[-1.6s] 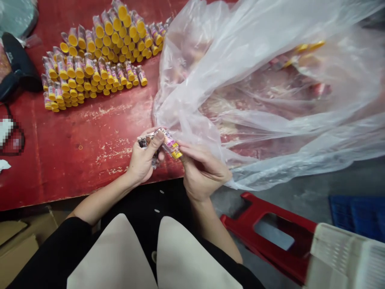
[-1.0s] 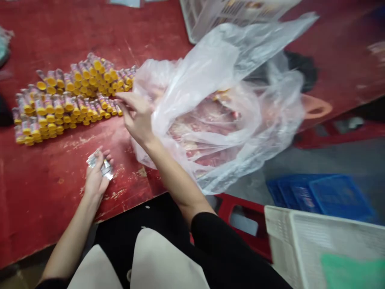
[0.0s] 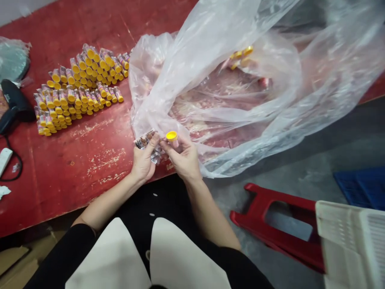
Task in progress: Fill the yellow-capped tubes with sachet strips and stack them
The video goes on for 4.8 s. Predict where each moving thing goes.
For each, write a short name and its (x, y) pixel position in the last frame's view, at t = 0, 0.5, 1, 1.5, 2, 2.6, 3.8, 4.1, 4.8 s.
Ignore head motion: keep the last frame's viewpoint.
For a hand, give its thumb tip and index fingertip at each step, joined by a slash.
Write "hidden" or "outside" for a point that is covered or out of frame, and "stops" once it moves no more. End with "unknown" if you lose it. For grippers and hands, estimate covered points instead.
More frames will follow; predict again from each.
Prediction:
bundle of printed sachet strips: (148, 145) (139, 151) (143, 155) (140, 149) (131, 146) (115, 144) (128, 148) (153, 139) (142, 150)
yellow-capped tube: (173, 140) (189, 141) (178, 150) (167, 152) (151, 145) (120, 101) (126, 90) stops
yellow-capped tube: hidden hidden hidden hidden hidden hidden hidden (193, 136) (180, 151)
left hand: (162, 131)/(156, 134) (143, 132)/(141, 143) (151, 135)/(148, 146) (152, 133)/(150, 140) (147, 140)/(140, 129) (112, 129)/(115, 127) (136, 133)/(131, 141) (165, 126)/(155, 127) (147, 131)/(145, 143)
right hand: (156, 146)/(162, 145) (179, 149)/(172, 137) (173, 155)/(187, 135) (174, 162)/(176, 148) (158, 151)/(155, 143) (126, 107)/(123, 105) unknown

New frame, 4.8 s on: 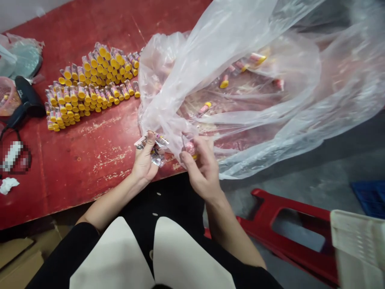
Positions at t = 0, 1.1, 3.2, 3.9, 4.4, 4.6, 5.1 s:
bundle of printed sachet strips: (150, 147) (154, 150) (144, 143) (144, 144) (171, 134) (203, 138) outside
yellow-capped tube: (203, 109) (203, 109) (223, 104) (192, 139) (231, 141) (291, 158) hidden
left hand: (157, 128)/(153, 140) (165, 132)/(162, 143) (152, 127)/(148, 131) (148, 121)/(145, 136) (190, 115)/(175, 127) (250, 125)/(217, 128) outside
right hand: (181, 153)/(181, 135) (193, 165)/(197, 148) (203, 109)/(202, 105) (197, 134)/(186, 123) (212, 147)/(225, 135) (256, 168)/(275, 157) unknown

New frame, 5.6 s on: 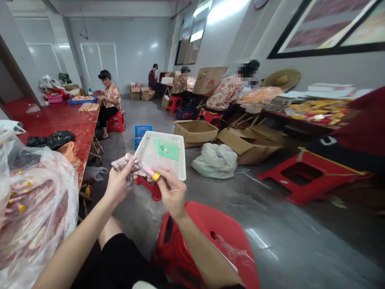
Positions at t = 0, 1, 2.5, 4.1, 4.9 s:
bundle of printed sachet strips: (123, 167) (112, 170) (135, 123) outside (44, 277)
yellow-capped tube: (148, 171) (128, 170) (149, 124) hidden hidden
left hand: (137, 161)/(135, 161) (130, 171)/(121, 155) (150, 120)/(138, 111) outside (50, 253)/(49, 252)
right hand: (157, 179)/(151, 172) (136, 174)/(133, 169) (151, 128)/(152, 123) (11, 220)/(18, 211) (45, 269)/(60, 247)

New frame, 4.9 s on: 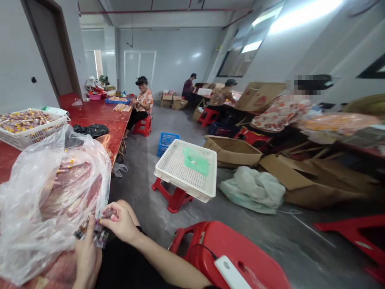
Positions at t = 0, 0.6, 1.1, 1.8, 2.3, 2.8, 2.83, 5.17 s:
bundle of printed sachet strips: (91, 231) (132, 160) (129, 156) (128, 157) (98, 177) (67, 208) (66, 210) (27, 265)
yellow-capped tube: (112, 216) (158, 158) (148, 156) (153, 156) (123, 174) (90, 199) (88, 201) hidden
left hand: (98, 214)/(94, 214) (144, 155)/(138, 160) (138, 144)/(133, 153) (141, 143)/(135, 150) (102, 160)/(103, 169) (76, 192)/(79, 194) (74, 194)/(78, 197) (29, 245)/(29, 252)
right hand: (96, 224)/(103, 214) (150, 159)/(154, 156) (145, 150)/(144, 151) (146, 148)/(150, 147) (121, 179)/(123, 170) (100, 207)/(89, 193) (98, 210)/(87, 196) (63, 174)/(67, 172)

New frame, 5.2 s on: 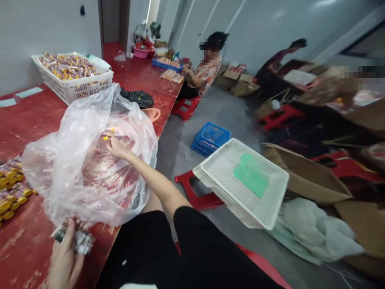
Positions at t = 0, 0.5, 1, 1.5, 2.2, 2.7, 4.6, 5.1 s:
bundle of printed sachet strips: (73, 238) (119, 230) (107, 228) (113, 216) (116, 230) (132, 219) (28, 278) (73, 226)
yellow-capped tube: (108, 141) (139, 213) (141, 207) (172, 194) (143, 219) (152, 215) hidden hidden
yellow-capped tube: hidden hidden hidden hidden hidden hidden (106, 145) (115, 196)
left hand: (75, 219)/(72, 219) (131, 210)/(123, 208) (119, 209)/(114, 216) (114, 199)/(114, 207) (130, 217)/(121, 218) (158, 202)/(140, 203) (29, 254)/(32, 256) (72, 207)/(73, 214)
right hand: (107, 144)/(109, 141) (125, 225)/(128, 217) (124, 210)/(126, 207) (168, 201)/(160, 186) (157, 222)/(146, 213) (165, 216)/(157, 204) (103, 144)/(104, 145) (101, 195)/(104, 190)

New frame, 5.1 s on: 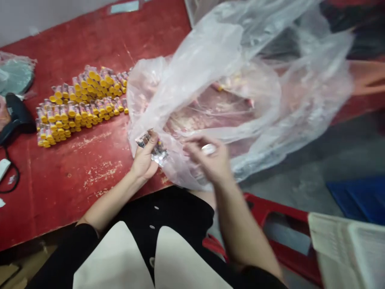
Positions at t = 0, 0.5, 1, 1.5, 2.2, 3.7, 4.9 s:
bundle of printed sachet strips: (151, 146) (164, 165) (162, 178) (163, 180) (126, 169) (157, 148) hidden
yellow-capped tube: (203, 149) (205, 166) (207, 190) (195, 185) (144, 168) hidden hidden
yellow-capped tube: hidden hidden hidden hidden hidden (244, 97) (239, 189)
left hand: (161, 129)/(154, 137) (174, 145)/(167, 156) (175, 158)/(170, 170) (184, 172)/(173, 169) (148, 170)/(139, 149) (173, 135)/(164, 135) unknown

